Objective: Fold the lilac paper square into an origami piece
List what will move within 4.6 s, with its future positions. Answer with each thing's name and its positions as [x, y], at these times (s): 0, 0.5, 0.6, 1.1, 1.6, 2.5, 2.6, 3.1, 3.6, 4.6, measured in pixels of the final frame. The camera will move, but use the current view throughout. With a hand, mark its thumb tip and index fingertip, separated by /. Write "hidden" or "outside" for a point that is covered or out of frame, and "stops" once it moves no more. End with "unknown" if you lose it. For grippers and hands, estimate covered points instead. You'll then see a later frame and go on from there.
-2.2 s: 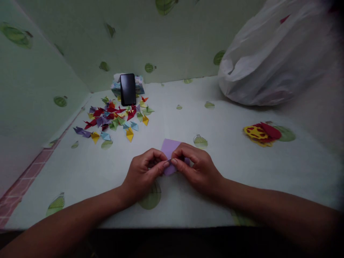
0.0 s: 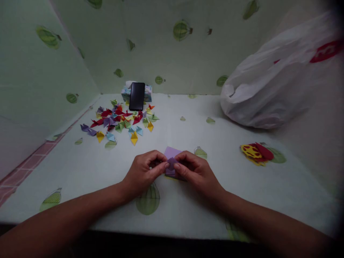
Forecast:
left hand: [169, 164]/[168, 166] [170, 163]/[167, 158] [169, 164]/[166, 162] [168, 162]/[166, 164] [167, 163]/[166, 159] [167, 161]/[165, 156] [167, 160]/[164, 155] [168, 160]/[165, 154] [168, 161]/[165, 154] [169, 167]/[165, 163]

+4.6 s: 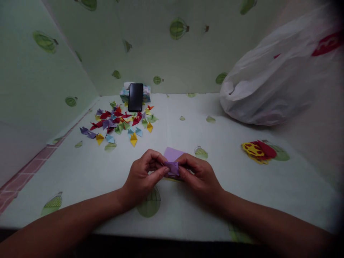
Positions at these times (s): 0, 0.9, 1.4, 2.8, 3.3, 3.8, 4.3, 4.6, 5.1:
left hand: [169, 168]/[164, 164] [169, 170]/[164, 163] [169, 169]/[165, 164] [170, 171]/[170, 172] [169, 170]/[170, 169] [168, 169]/[170, 170] [168, 169]/[169, 170] stops

